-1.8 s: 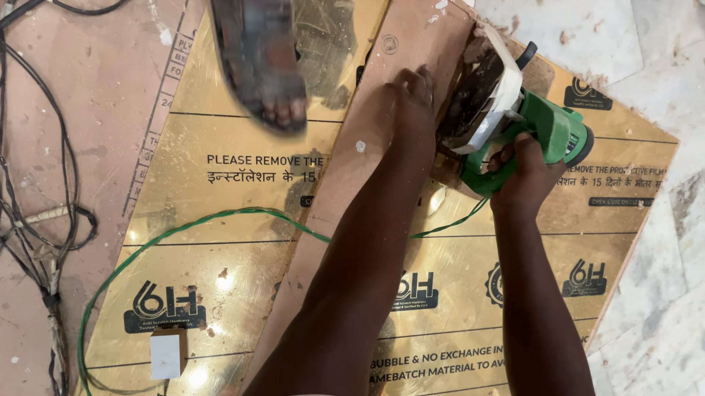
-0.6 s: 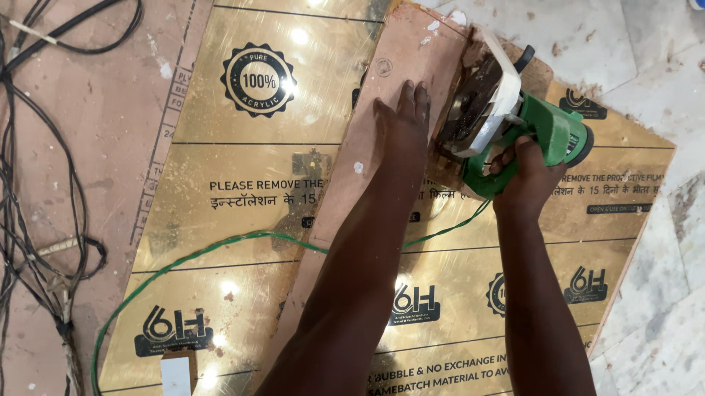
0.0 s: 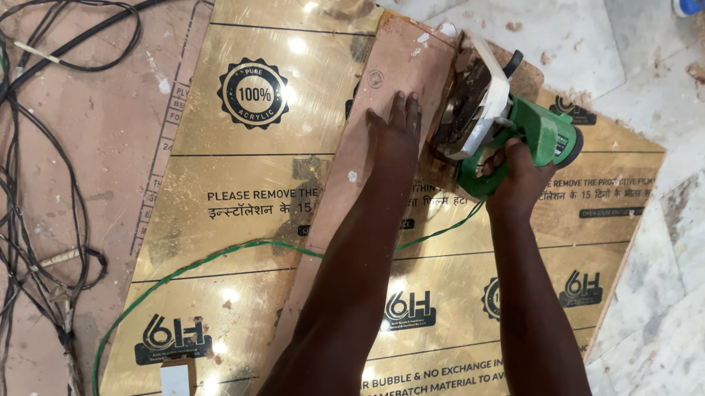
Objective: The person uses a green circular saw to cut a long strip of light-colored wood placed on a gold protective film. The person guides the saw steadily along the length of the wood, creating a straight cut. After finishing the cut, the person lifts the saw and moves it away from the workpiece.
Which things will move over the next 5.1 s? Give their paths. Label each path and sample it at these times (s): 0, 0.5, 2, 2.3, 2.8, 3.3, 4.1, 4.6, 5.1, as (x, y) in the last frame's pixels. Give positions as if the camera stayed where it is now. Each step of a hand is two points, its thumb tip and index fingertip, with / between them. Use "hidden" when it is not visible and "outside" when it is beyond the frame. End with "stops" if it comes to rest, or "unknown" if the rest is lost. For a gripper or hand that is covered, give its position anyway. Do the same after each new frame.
green circular saw: (502, 119) (500, 114) (517, 94) (518, 89) (517, 83) (518, 77) (520, 68) (524, 61) (526, 55)
left hand: (407, 141)/(419, 104) (407, 143)/(419, 106) (420, 106)/(425, 80) (418, 107)/(426, 78) (418, 105)/(426, 80) (418, 107)/(427, 78) stops
right hand: (512, 142)/(514, 138) (513, 135)/(513, 132) (520, 115)/(518, 113) (521, 111)/(519, 110) (524, 105)/(521, 105) (525, 100)/(524, 93) (527, 92)/(527, 87) (531, 86)/(530, 80) (532, 79)/(533, 72)

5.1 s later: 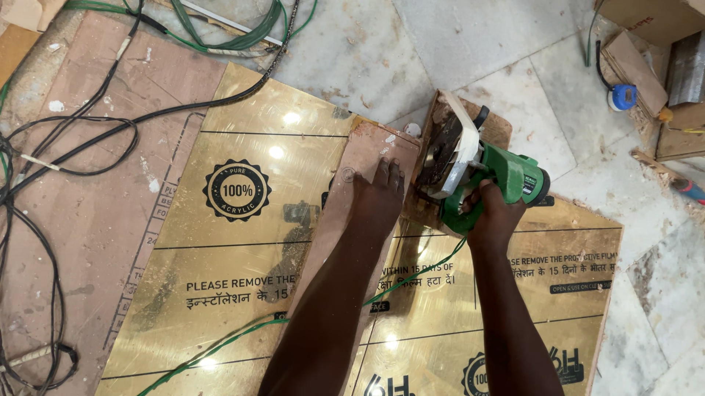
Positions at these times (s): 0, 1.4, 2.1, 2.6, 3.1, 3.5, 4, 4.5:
green circular saw: (477, 164) (479, 149) (484, 139) (598, 175) outside outside outside outside
green power cord: (264, 322) (264, 322) (264, 322) (264, 322) (264, 322) (264, 322) (264, 322) outside
left hand: (391, 196)/(399, 169) (391, 198)/(399, 170) (390, 197)/(400, 171) (368, 236)/(401, 168) (355, 283)/(362, 256) outside outside outside
right hand: (484, 184)/(485, 178) (487, 170)/(487, 167) (491, 163)/(490, 154) (669, 232)/(649, 223) outside outside outside outside

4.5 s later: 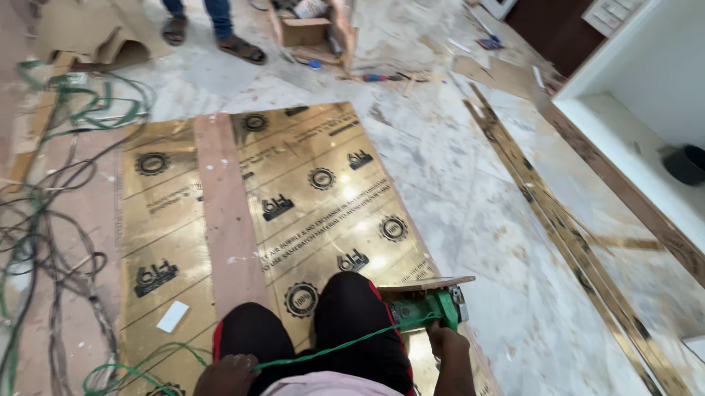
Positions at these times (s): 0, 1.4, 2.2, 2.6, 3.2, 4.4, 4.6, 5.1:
green circular saw: (427, 304) outside hidden hidden hidden outside outside outside
green power cord: (303, 356) outside hidden hidden hidden hidden hidden outside
left hand: (258, 372)/(251, 363) outside unknown
right hand: (451, 321)/(449, 315) outside unknown

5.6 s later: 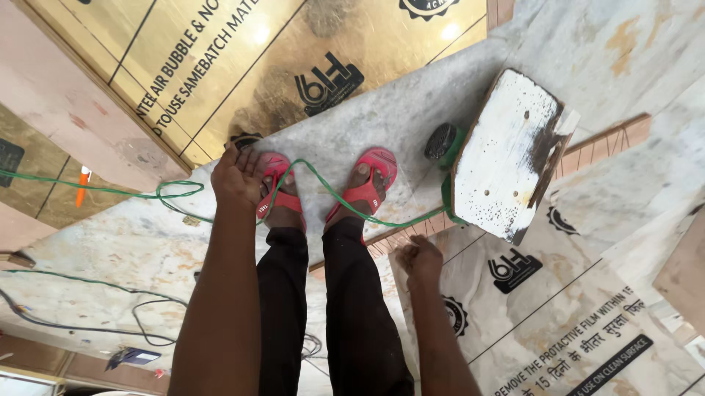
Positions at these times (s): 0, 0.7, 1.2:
gold acrylic sheet: (270, 66) outside outside
left hand: (229, 145)/(240, 145) (200, 200)/(202, 189) (205, 229)/(216, 216)
right hand: (418, 237)/(411, 238) (433, 74)/(407, 93) (487, 92)/(497, 65)

